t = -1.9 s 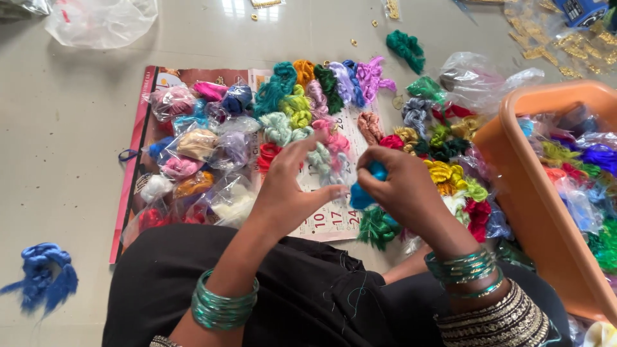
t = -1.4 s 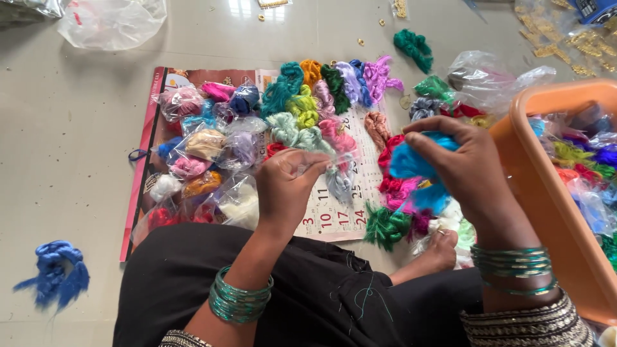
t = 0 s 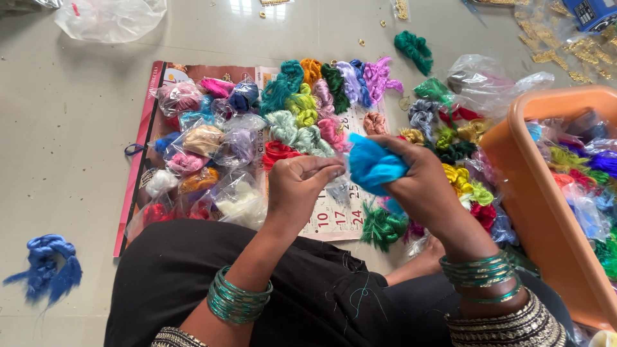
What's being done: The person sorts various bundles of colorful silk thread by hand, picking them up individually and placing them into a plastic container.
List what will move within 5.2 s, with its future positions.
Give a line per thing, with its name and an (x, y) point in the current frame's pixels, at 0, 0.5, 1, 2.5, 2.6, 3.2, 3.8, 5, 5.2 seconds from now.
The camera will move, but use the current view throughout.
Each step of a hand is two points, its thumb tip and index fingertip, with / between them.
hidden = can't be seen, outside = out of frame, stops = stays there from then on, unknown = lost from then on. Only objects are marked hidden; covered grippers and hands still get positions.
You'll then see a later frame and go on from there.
turquoise blue silk thread bundle: (376, 167) (403, 160) (377, 172) (356, 204) (357, 203) (365, 193) (367, 197) (352, 169) (333, 183)
left hand: (339, 168)/(340, 162) (324, 164)/(329, 158) (331, 167)/(334, 158) (340, 172)/(339, 143) (341, 176)/(340, 141) (355, 206)/(354, 145) (357, 199)/(352, 144) (338, 193)/(336, 174) (323, 177)/(334, 176)
right hand: (372, 175)/(365, 140) (427, 131)/(404, 131) (376, 148)/(373, 138) (336, 198)/(330, 182) (340, 196)/(335, 183) (354, 198)/(336, 177) (360, 197)/(341, 169) (381, 135)/(366, 133) (352, 162)/(345, 149)

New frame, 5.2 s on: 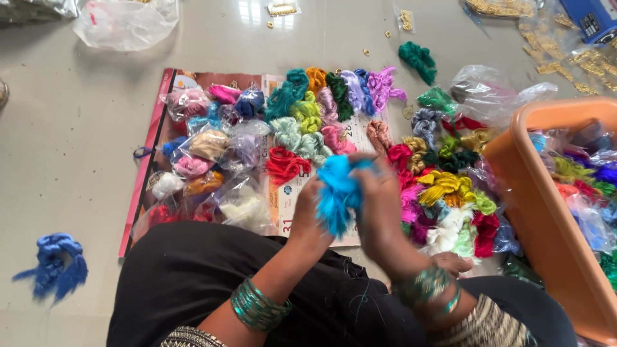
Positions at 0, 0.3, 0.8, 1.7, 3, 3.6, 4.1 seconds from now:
turquoise blue silk thread bundle: (339, 191) (342, 197) (350, 208) (346, 193) (351, 187) (335, 189) (333, 205)
small clear plastic pouch: hidden (348, 174) (344, 199) (341, 202) (347, 198) (340, 197) (333, 208)
left hand: (330, 184)/(340, 184) (327, 187)/(329, 155) (342, 199)/(353, 174) (333, 197)/(342, 182) (333, 193)/(345, 163) (320, 194)/(331, 162) (320, 204)/(335, 183)
right hand: (359, 171)/(351, 158) (344, 207)/(336, 178) (344, 223)/(335, 203) (346, 201)/(348, 190) (348, 195)/(346, 178) (339, 207)/(331, 186) (334, 228)/(327, 212)

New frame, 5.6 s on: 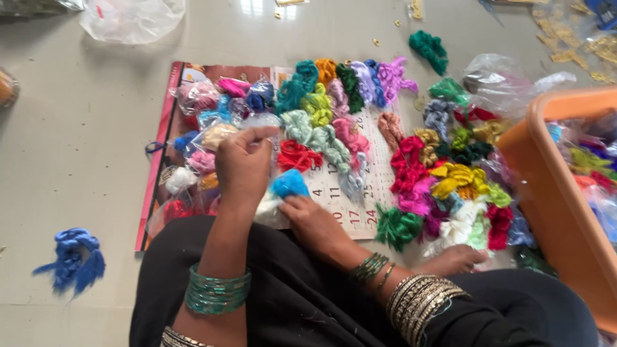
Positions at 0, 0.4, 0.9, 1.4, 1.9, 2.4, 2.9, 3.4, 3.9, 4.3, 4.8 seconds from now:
turquoise blue silk thread bundle: (289, 186) (287, 184) (278, 215) stops
small clear plastic pouch: (288, 188) (288, 187) (284, 211) stops
crimson silk thread bundle: (408, 163) (408, 163) (408, 163) (408, 163) (408, 163) (408, 163) (408, 163) (408, 163) (408, 163) (408, 163) (397, 155)
small clear plastic pouch: hidden hidden hidden hidden (383, 232) (372, 215) (380, 218) (338, 181) (316, 170) (319, 157) (316, 169)
silver grey silk thread bundle: (353, 180) (353, 180) (353, 180) (353, 180) (353, 180) (353, 180) (353, 180) (353, 180) (344, 183) (332, 223) (332, 223)
left hand: (268, 138)/(273, 130) (277, 141)/(282, 135) (290, 151)/(292, 143) (300, 159)/(304, 153) (298, 164)/(302, 158) (345, 192)/(330, 169) (328, 182)/(326, 181) (328, 172)/(325, 167) (301, 156)/(300, 156) (308, 155)/(302, 160) (304, 158)/(303, 157)
right hand: (293, 220)/(281, 205) (315, 198)/(302, 180) (378, 259)/(371, 252) (332, 242)/(343, 245) (375, 213)/(378, 212) (366, 188)/(369, 195) (385, 189)/(387, 193) (348, 252)/(352, 253) (349, 193)/(355, 176) (389, 186)/(388, 185) (387, 176)/(393, 155)

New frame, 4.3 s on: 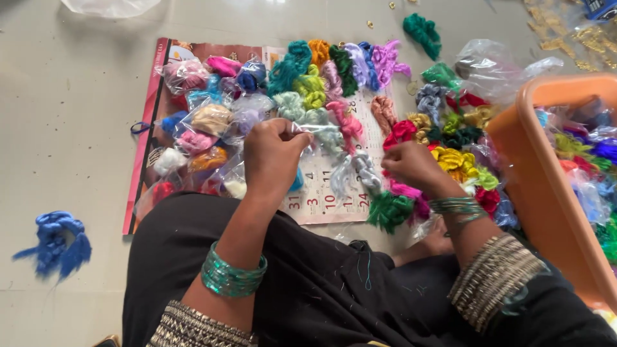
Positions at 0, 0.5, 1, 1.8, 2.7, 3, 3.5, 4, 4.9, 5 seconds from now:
crimson silk thread bundle: (400, 135) (392, 141) (371, 162) (375, 167) (430, 139) (416, 165) (390, 157) (436, 184) (402, 165) (400, 166)
small clear plastic pouch: (318, 140) (315, 151) (314, 153) (325, 160) (322, 161) (331, 144) (333, 157) (335, 148) (345, 153) (346, 154)
left hand: (308, 137)/(301, 142) (303, 140)/(301, 140) (310, 144)/(308, 141) (316, 149)/(314, 144) (318, 139)/(307, 152) (314, 129)/(310, 136) (340, 164)/(344, 151) (335, 139)/(332, 134) (344, 153)/(350, 137) (344, 152)/(349, 137)
right hand: (382, 172)/(381, 171) (380, 162)/(386, 141) (356, 172)/(359, 150) (391, 159)/(384, 140) (425, 146)/(413, 129) (399, 146)/(385, 157) (378, 160)/(368, 149) (416, 160)/(403, 156) (380, 166)/(382, 141) (377, 164)/(381, 142)

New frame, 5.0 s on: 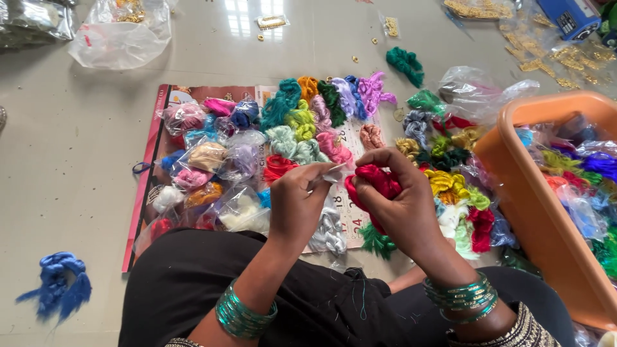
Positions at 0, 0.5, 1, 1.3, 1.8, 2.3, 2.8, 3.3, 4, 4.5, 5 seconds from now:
crimson silk thread bundle: (373, 189) (375, 198) (357, 202) (367, 192) (358, 200) (342, 204) (335, 207) (327, 205) (346, 182) (333, 182) (333, 192)
small clear plastic pouch: (332, 179) (343, 192) (337, 191) (335, 187) (339, 192) (335, 200) (335, 202) (328, 200) (346, 181) (334, 179) (333, 189)
left hand: (330, 178)/(334, 164) (352, 201)/(350, 179) (347, 191)/(345, 169) (334, 178)/(339, 161) (334, 180)/(344, 164) (328, 174)/(340, 160) (327, 176)/(337, 157) (324, 168)/(327, 146) (341, 182)/(351, 177) (337, 183)/(343, 169) (342, 190)/(350, 186)
right hand: (359, 187)/(361, 167) (369, 183)/(366, 176) (352, 221)/(337, 178) (371, 184)/(362, 165) (359, 194)/(351, 182) (352, 188)/(342, 187) (337, 190)/(336, 185) (325, 209)/(323, 203) (353, 188)/(347, 155) (348, 192)/(339, 171) (346, 201)/(332, 164)

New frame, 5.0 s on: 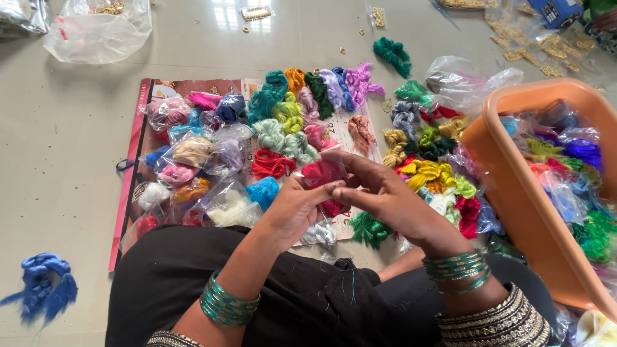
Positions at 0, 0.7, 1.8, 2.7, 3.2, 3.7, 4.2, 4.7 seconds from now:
crimson silk thread bundle: (325, 185) (315, 190) (311, 216) (285, 231) stops
small clear plastic pouch: (325, 182) (315, 189) (310, 216) (285, 231) stops
left hand: (334, 183)/(341, 179) (337, 188)/(341, 175) (220, 131)/(218, 120) (118, 157)/(14, 162) (207, 137)/(183, 126) (283, 179)/(282, 170) (286, 177)/(285, 176) (343, 205)/(334, 186)
right hand: (337, 193)/(323, 156) (334, 207)/(318, 170) (315, 217)/(316, 212) (326, 179)/(322, 167) (339, 261)/(347, 246) (341, 262)/(350, 253) (371, 237)/(371, 232) (366, 206)/(365, 201)

